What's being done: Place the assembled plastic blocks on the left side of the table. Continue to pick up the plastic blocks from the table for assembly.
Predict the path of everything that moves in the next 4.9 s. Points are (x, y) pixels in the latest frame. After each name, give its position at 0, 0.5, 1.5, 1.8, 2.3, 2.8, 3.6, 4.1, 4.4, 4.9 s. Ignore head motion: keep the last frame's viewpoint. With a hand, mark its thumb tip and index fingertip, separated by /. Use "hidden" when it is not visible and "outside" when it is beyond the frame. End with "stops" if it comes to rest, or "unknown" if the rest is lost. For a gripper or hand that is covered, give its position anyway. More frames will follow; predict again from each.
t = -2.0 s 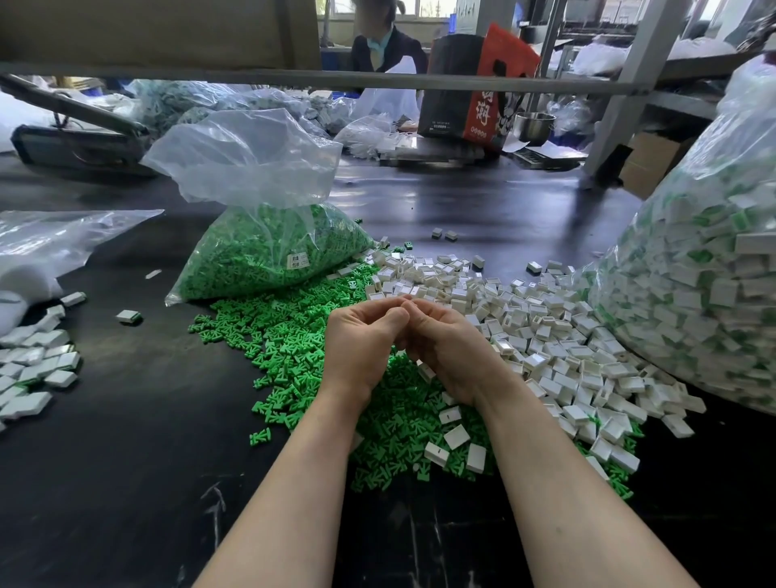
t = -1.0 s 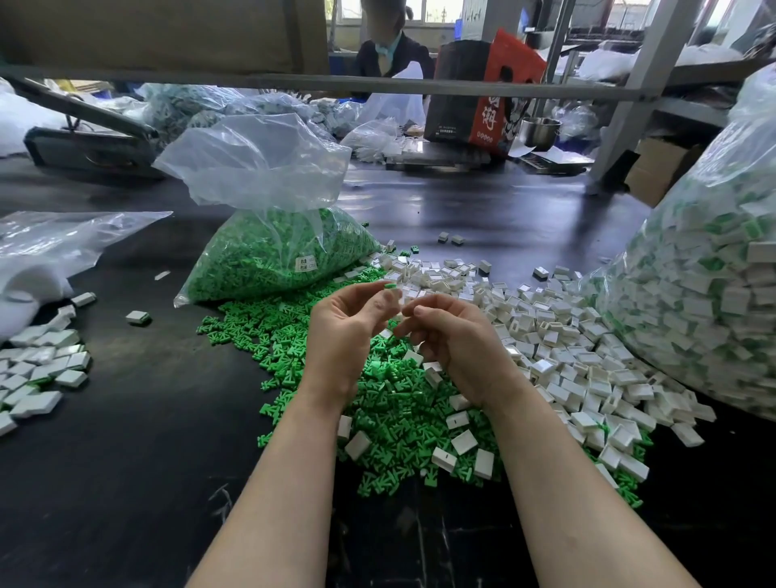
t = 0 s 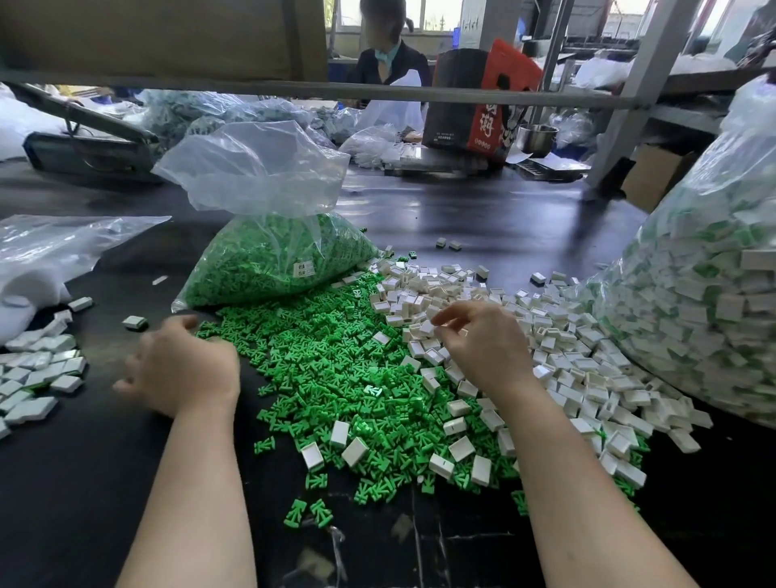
white block with green insert: (253, 337) (192, 354) stops
white plastic block: hidden (399, 314) (375, 301) (379, 302) (407, 307) stops
left hand: (202, 344)/(190, 324) (404, 315)/(406, 299) (376, 299)/(373, 292) (389, 298)/(380, 295) (417, 314)/(403, 301) (414, 315)/(410, 303) (415, 311)/(408, 305) stops
right hand: (434, 321)/(429, 314) (417, 316)/(422, 313) (378, 352)/(384, 336) (392, 330)/(390, 334) (429, 309)/(421, 308) (429, 303)/(430, 296) (430, 297)/(432, 290) (424, 297)/(426, 290) (421, 300)/(424, 294) (416, 303)/(416, 299)

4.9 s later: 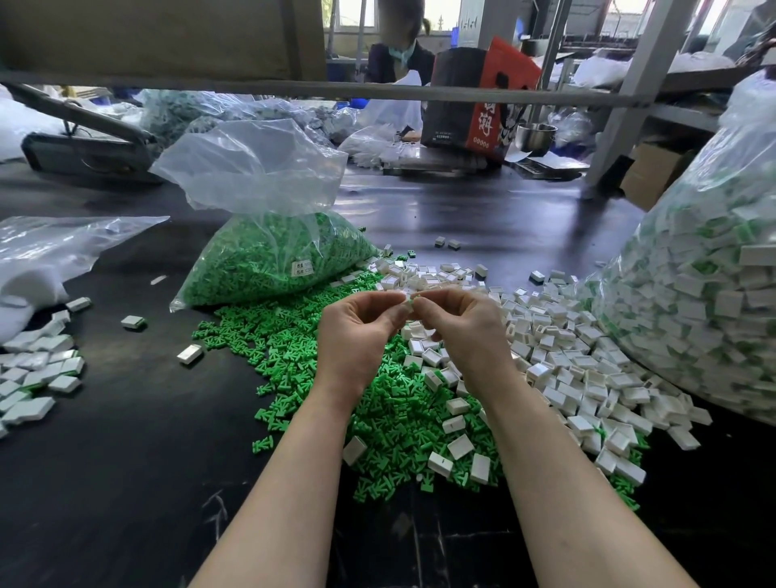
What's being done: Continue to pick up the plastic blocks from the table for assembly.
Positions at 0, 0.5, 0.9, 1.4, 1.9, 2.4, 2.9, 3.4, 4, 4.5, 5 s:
white plastic block: (405, 302) (402, 311) (402, 312) (404, 307) (400, 300) (400, 303) (403, 313) (405, 321) (406, 323) (400, 313) (402, 317)
small green plastic insert: (410, 302) (407, 311) (407, 313) (410, 309) (406, 301) (405, 306) (407, 315) stops
left hand: (409, 307)/(405, 299) (406, 315)/(405, 309) (405, 318)/(408, 311) (404, 313)/(408, 303) (400, 308)/(400, 298) (399, 311)/(403, 299) (400, 319)/(407, 310) (401, 326)/(408, 317) (400, 330)/(409, 319) (395, 313)/(395, 305) (396, 314)/(398, 342)
right hand: (413, 301)/(414, 298) (409, 312)/(411, 316) (409, 316)/(411, 318) (414, 302)/(413, 310) (409, 305)/(416, 295) (408, 311)/(412, 305) (409, 323)/(411, 327) (407, 330)/(410, 331) (407, 333)/(409, 333) (406, 320)/(406, 323) (408, 322)/(412, 340)

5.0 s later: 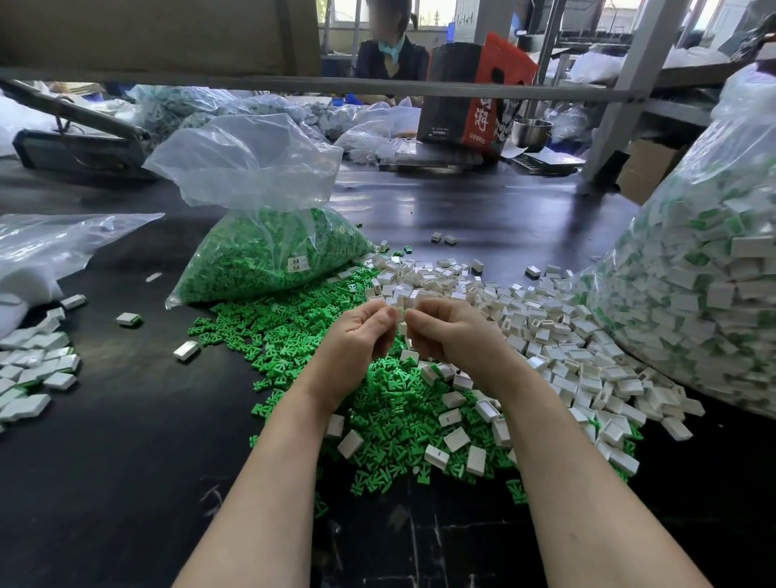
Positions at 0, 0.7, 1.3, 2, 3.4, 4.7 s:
white plastic block: (398, 312) (403, 323) (403, 326) (403, 327) (400, 317) (413, 313)
left hand: (392, 309)/(393, 337) (399, 321)/(391, 346) (401, 324)/(402, 345) (399, 327)/(395, 348) (398, 319)/(420, 329) (416, 317)/(419, 308)
right hand: (403, 316)/(408, 335) (404, 330)/(414, 348) (402, 333)/(397, 348) (402, 335)/(401, 352) (401, 319)/(414, 346) (417, 279)/(398, 345)

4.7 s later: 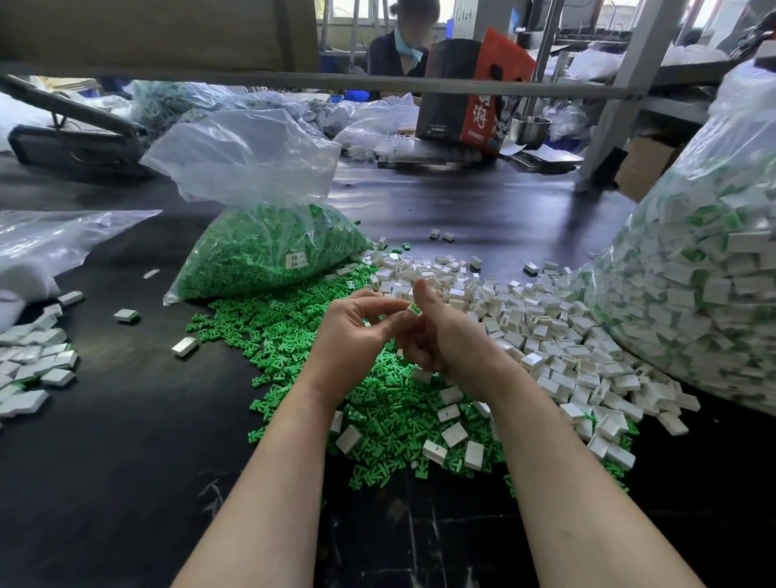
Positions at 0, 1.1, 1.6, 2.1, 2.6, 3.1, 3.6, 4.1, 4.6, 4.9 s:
white plastic block: (412, 309) hidden hidden hidden (409, 318) (406, 311) (403, 296) (401, 308) (410, 315) (408, 313)
left hand: (415, 313)/(418, 304) (405, 306)/(410, 314) (409, 308)/(413, 315) (410, 310)/(414, 317) (409, 307)/(414, 315) (404, 312)/(413, 307) (407, 299)/(403, 295) (396, 312)/(407, 299) (401, 321)/(415, 312) (392, 318)/(409, 313)
right hand: (416, 275)/(397, 341) (401, 292)/(391, 331) (404, 291)/(398, 330) (403, 292)/(386, 322) (405, 286)/(390, 335) (415, 288)/(397, 332) (410, 300)/(407, 311) (406, 313)/(404, 311) (406, 323)/(409, 332) (414, 319)/(413, 332)

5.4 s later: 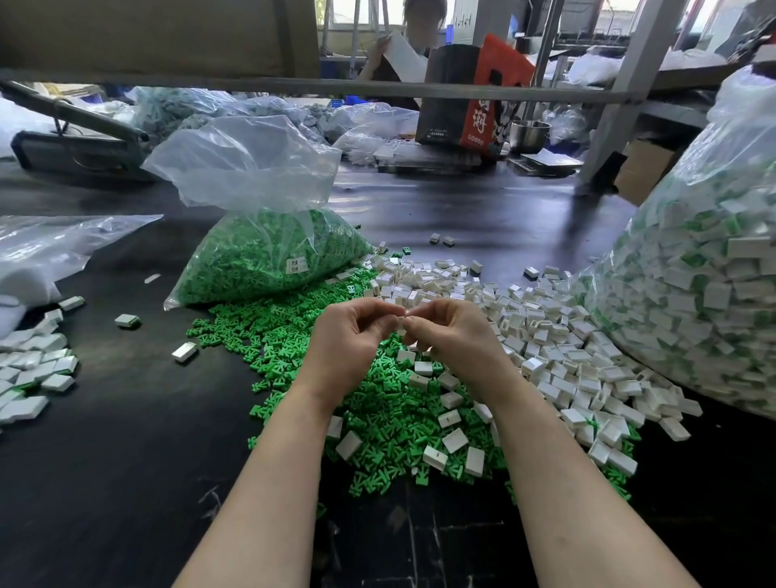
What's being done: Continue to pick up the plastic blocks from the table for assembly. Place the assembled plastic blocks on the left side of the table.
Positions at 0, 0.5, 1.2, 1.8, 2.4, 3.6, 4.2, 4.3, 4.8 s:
white plastic block: (401, 320) (399, 323) (214, 320) (202, 334) (189, 349) stops
white plastic block: hidden hidden hidden hidden hidden (363, 300) (377, 294) (380, 298) (386, 291)
small green plastic insert: hidden hidden hidden hidden hidden (376, 336) (407, 288) (413, 290) (403, 290)
left hand: (395, 322)/(408, 311) (395, 322)/(408, 316) (212, 313)/(213, 314) (206, 318)/(207, 303) (397, 318)/(403, 314) (365, 302)/(367, 296) (378, 297)/(379, 293) (380, 300)/(378, 296) (387, 296)/(381, 285)
right hand: (402, 321)/(404, 323) (405, 324)/(403, 328) (446, 308)/(447, 308) (411, 336)/(415, 331) (404, 345)/(407, 334) (377, 334)/(375, 331) (412, 292)/(412, 286) (417, 290)/(417, 285) (407, 299)/(405, 285)

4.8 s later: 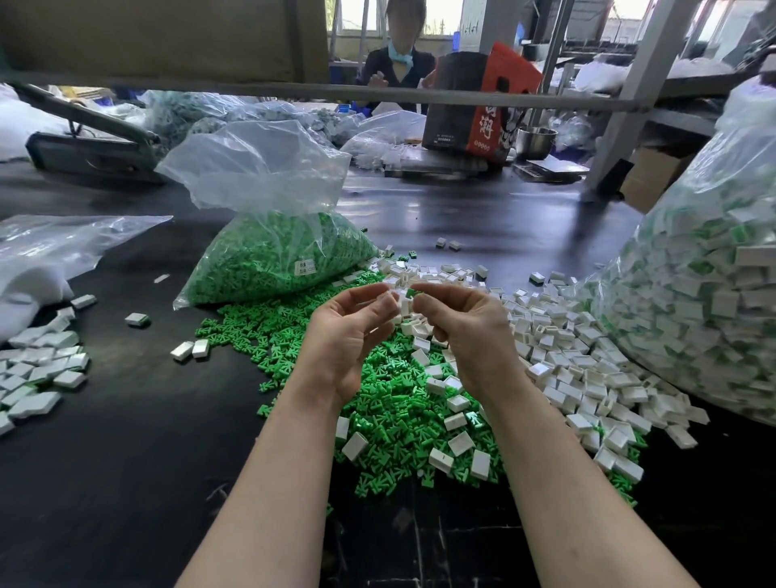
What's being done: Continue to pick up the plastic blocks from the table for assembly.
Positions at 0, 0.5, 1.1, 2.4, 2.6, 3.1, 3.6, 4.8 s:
white plastic block: (394, 295) (397, 296) (394, 299) (396, 324) (397, 328) (401, 340) (397, 335) (397, 325)
small green plastic insert: (411, 293) (406, 296) (402, 301) (403, 325) (403, 329) (405, 341) (402, 335) (405, 323)
left hand: (396, 299)/(390, 288) (393, 299)/(392, 290) (393, 303)/(393, 294) (396, 326)/(404, 352) (397, 330)/(404, 357) (404, 339)/(406, 363) (400, 338)/(401, 358) (399, 324)/(403, 349)
right hand: (415, 303)/(413, 288) (411, 299)/(415, 299) (408, 305)/(412, 307) (404, 328)/(403, 330) (404, 330)/(405, 334) (404, 345)/(408, 347) (400, 341)/(399, 340) (405, 333)/(408, 321)

